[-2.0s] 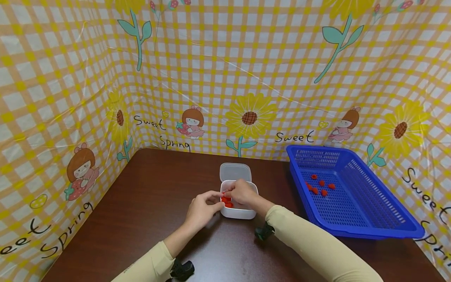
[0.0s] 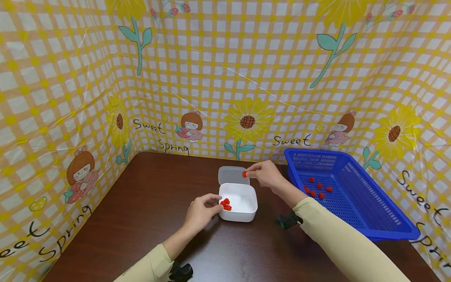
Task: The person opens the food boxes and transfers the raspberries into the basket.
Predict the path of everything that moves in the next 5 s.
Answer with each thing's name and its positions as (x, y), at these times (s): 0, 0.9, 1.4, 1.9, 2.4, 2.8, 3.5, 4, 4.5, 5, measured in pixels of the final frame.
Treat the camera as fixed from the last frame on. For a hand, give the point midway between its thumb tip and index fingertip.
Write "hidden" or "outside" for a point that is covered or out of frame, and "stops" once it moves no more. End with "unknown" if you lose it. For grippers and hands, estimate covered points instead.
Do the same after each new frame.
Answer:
red raspberry: (245, 175) (275, 163) (292, 160) (305, 162) (312, 167) (313, 171) (317, 178) (303, 180) stops
right hand: (257, 173) (288, 162) (304, 159) (317, 162) (324, 167) (325, 170) (329, 178) (322, 170) (305, 159) (282, 161)

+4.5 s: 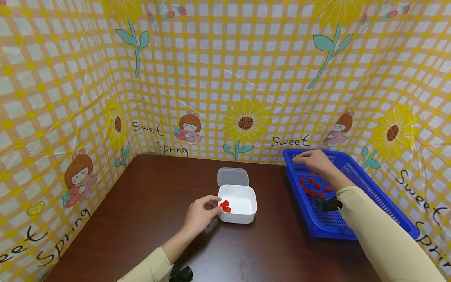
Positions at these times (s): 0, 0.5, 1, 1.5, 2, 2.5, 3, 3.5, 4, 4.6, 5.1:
right hand: (304, 160) (280, 162) (263, 172) (253, 180) (244, 189) (240, 191) (236, 197) (236, 201) (236, 202) (236, 201) (238, 197)

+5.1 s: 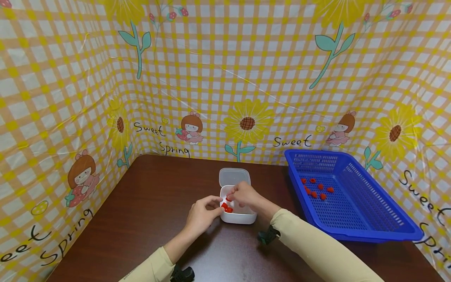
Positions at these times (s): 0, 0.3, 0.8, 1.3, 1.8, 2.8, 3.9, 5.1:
red raspberry: (229, 199) (231, 193) (242, 184) (257, 176) (277, 168) (312, 171) (316, 191) (316, 191)
right hand: (240, 198) (242, 192) (252, 183) (268, 174) (288, 167) (321, 171) (320, 172) (275, 169)

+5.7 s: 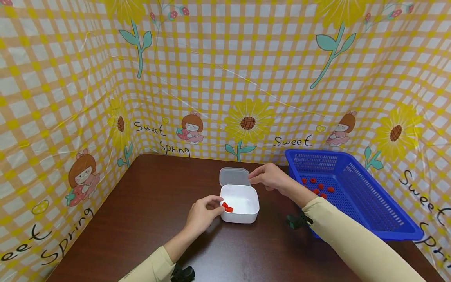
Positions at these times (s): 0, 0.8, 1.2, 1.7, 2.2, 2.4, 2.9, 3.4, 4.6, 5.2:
red raspberry: (230, 209) (230, 209) (230, 209) (230, 209) (230, 209) (230, 209) (231, 209) (230, 208) (230, 205) (234, 196)
right hand: (260, 180) (249, 193) (245, 199) (245, 208) (248, 211) (248, 211) (246, 210) (242, 209) (241, 206) (246, 195)

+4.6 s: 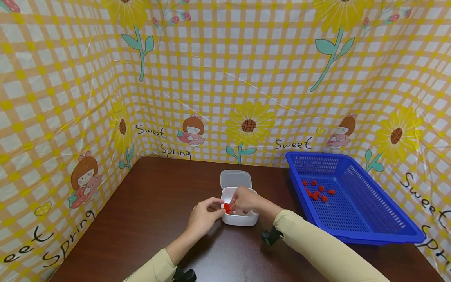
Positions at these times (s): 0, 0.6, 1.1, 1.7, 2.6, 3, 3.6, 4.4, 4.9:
red raspberry: (231, 207) (235, 198) (247, 184) (267, 170) (297, 163) (305, 168) (311, 177) (309, 191) (309, 191)
right hand: (242, 209) (247, 197) (259, 183) (278, 170) (308, 163) (317, 168) (322, 176) (307, 169) (293, 165)

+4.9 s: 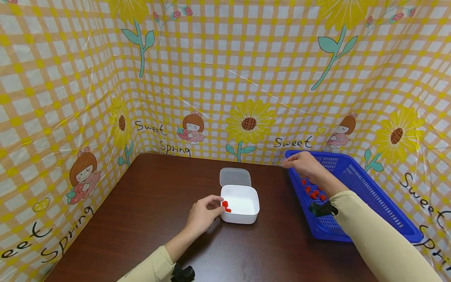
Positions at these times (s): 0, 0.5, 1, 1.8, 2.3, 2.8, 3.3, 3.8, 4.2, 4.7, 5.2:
right hand: (293, 164) (278, 167) (262, 175) (247, 190) (242, 195) (239, 198) (237, 201) (238, 204) (239, 205) (240, 204) (241, 198)

